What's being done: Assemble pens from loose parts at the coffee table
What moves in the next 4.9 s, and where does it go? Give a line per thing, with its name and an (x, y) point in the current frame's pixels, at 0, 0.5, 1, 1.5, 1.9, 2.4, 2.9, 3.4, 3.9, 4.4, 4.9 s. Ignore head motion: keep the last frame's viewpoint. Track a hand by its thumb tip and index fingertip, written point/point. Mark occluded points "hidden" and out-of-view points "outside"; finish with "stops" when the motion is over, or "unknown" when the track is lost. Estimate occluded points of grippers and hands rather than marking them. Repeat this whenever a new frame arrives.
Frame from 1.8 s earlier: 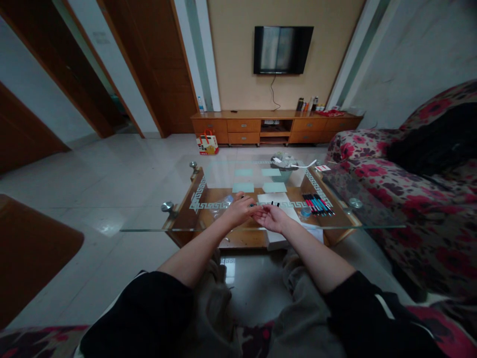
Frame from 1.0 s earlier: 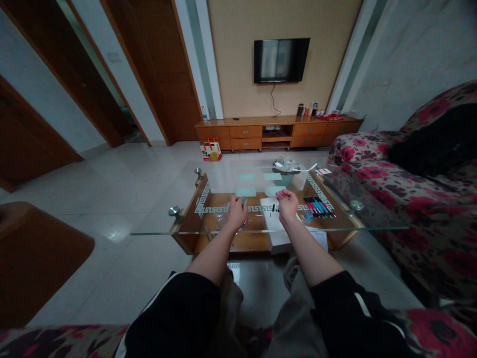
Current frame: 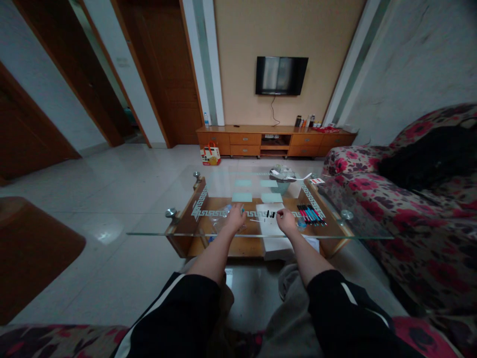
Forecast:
blue pen barrel: (242, 211) (242, 214) (242, 217) (242, 217) (242, 217) (243, 213) (236, 219) (234, 220) (237, 222) (243, 226) (250, 233)
left hand: (244, 212)/(243, 206) (252, 259)/(264, 248) unknown
right hand: (280, 216)/(277, 214) (283, 213)/(283, 210) (277, 209)/(276, 204) (284, 209)/(283, 204) (270, 212)/(267, 209) (270, 215)/(267, 212) (270, 218)/(268, 217) (279, 218)/(278, 213) (276, 216)/(273, 212) (271, 207)/(272, 208) (253, 216)/(253, 218)

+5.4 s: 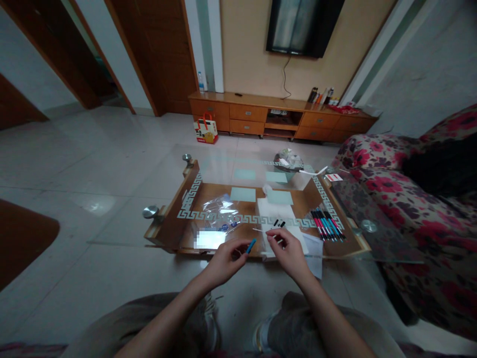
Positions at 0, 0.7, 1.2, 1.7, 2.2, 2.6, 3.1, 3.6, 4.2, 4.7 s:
blue pen barrel: (250, 246) (241, 236) (240, 235) (241, 237) (238, 235) (245, 246) (248, 249) (250, 264) (248, 262) (244, 250)
white pen refill: (258, 230) (258, 230) (258, 230) (263, 227) (257, 231) (259, 240) (259, 242) (254, 255) (253, 248) (244, 236)
left hand: (247, 255)/(254, 244) (243, 245)/(244, 237) (243, 245)/(244, 236) (240, 244)/(243, 236) (238, 241)/(241, 232) (243, 249)/(249, 240) (246, 252)/(251, 245) (253, 272)/(258, 258) (249, 271)/(254, 244) (247, 255)/(245, 234)
right hand: (272, 237)/(268, 236) (280, 241)/(276, 238) (277, 239)/(275, 241) (275, 232)/(275, 230) (272, 234)/(271, 231) (272, 234)/(271, 231) (267, 238)/(264, 237) (257, 245)/(256, 249) (252, 251)/(252, 256) (275, 240)/(270, 229)

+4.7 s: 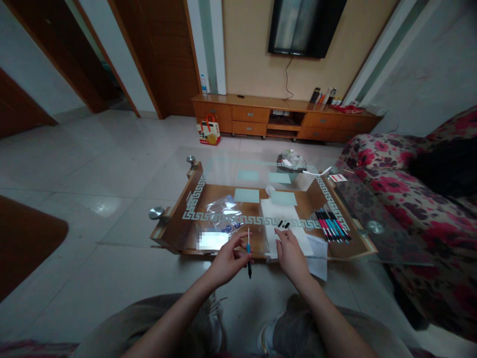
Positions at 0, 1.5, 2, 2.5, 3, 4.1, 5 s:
blue pen barrel: (249, 251) (251, 256) (252, 257) (252, 258) (253, 266) (250, 256) (251, 258)
white pen refill: (249, 237) (259, 246) (259, 248) (258, 251) (256, 255) (254, 244) (258, 249)
small pen spring: (275, 232) (267, 237) (267, 239) (263, 246) hidden hidden hidden
black pen grip section: (280, 224) (280, 224) (280, 224) (280, 224) (280, 224) (282, 223) (268, 237)
left hand: (252, 256)/(250, 235) (255, 260)/(257, 249) (254, 262)/(258, 250) (256, 263)/(259, 252) (257, 273)/(259, 242) (255, 259)/(254, 237) (253, 263)/(257, 246)
right hand: (280, 241)/(275, 230) (270, 238)/(272, 233) (269, 239)/(270, 234) (264, 245)/(264, 238) (260, 250)/(265, 244) (279, 238)/(277, 221) (274, 234)/(273, 230)

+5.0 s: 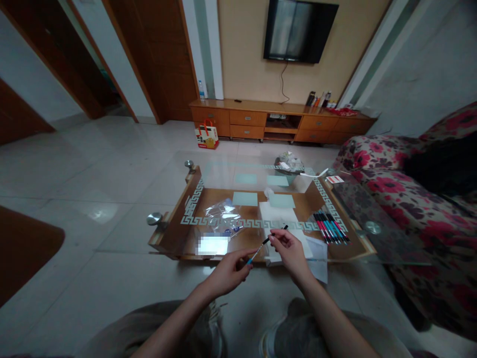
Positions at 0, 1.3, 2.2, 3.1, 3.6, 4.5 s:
black pen grip section: (266, 241) (255, 253) stops
left hand: (252, 266)/(256, 249) (251, 261)/(255, 252) (248, 262)/(255, 252) (246, 262)/(251, 257) (247, 262)/(253, 256) (248, 261)/(253, 253)
right hand: (272, 237)/(272, 233) (260, 253)/(260, 250) (259, 255)/(259, 260) (257, 258)/(258, 259) (257, 258)/(259, 257) (258, 253)/(258, 263)

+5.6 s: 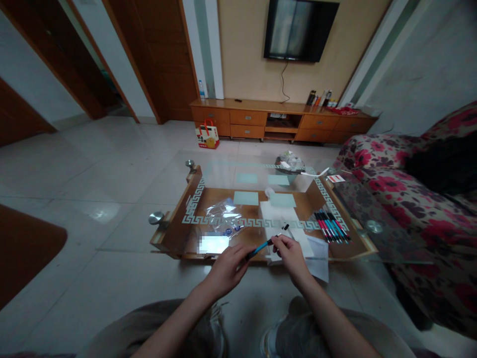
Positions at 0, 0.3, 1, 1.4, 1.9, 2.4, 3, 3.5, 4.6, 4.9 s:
blue pen barrel: (259, 249) (259, 251) (252, 244) (249, 240) (249, 240) (252, 245) stops
black pen grip section: (269, 242) (269, 241) (264, 235) (260, 229) (260, 229) (264, 234) (266, 237) stops
black pen tip: (286, 227) (286, 227) (286, 227) (286, 227) (287, 226) (280, 234) (279, 229) (278, 230) stops
left hand: (247, 262)/(258, 249) (253, 266)/(260, 253) (245, 255)/(247, 252) (243, 251)/(246, 247) (243, 252)/(246, 247) (246, 255)/(250, 251) stops
right hand: (273, 237)/(272, 248) (273, 237)/(272, 246) (270, 240)/(269, 251) (279, 238)/(283, 223) (280, 238)/(285, 223) (282, 231)/(283, 225) stops

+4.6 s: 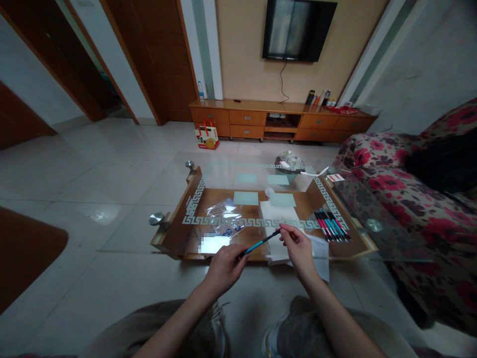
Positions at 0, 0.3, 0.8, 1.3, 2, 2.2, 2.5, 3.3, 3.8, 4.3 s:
right hand: (283, 230)/(281, 226) (283, 230)/(281, 226) (279, 232)/(280, 227) (274, 236)/(272, 233) (277, 234)/(272, 233) (277, 235)/(275, 234) (278, 237)/(277, 236) (276, 238)/(275, 234) (273, 238)/(271, 236) (273, 240)/(270, 237)

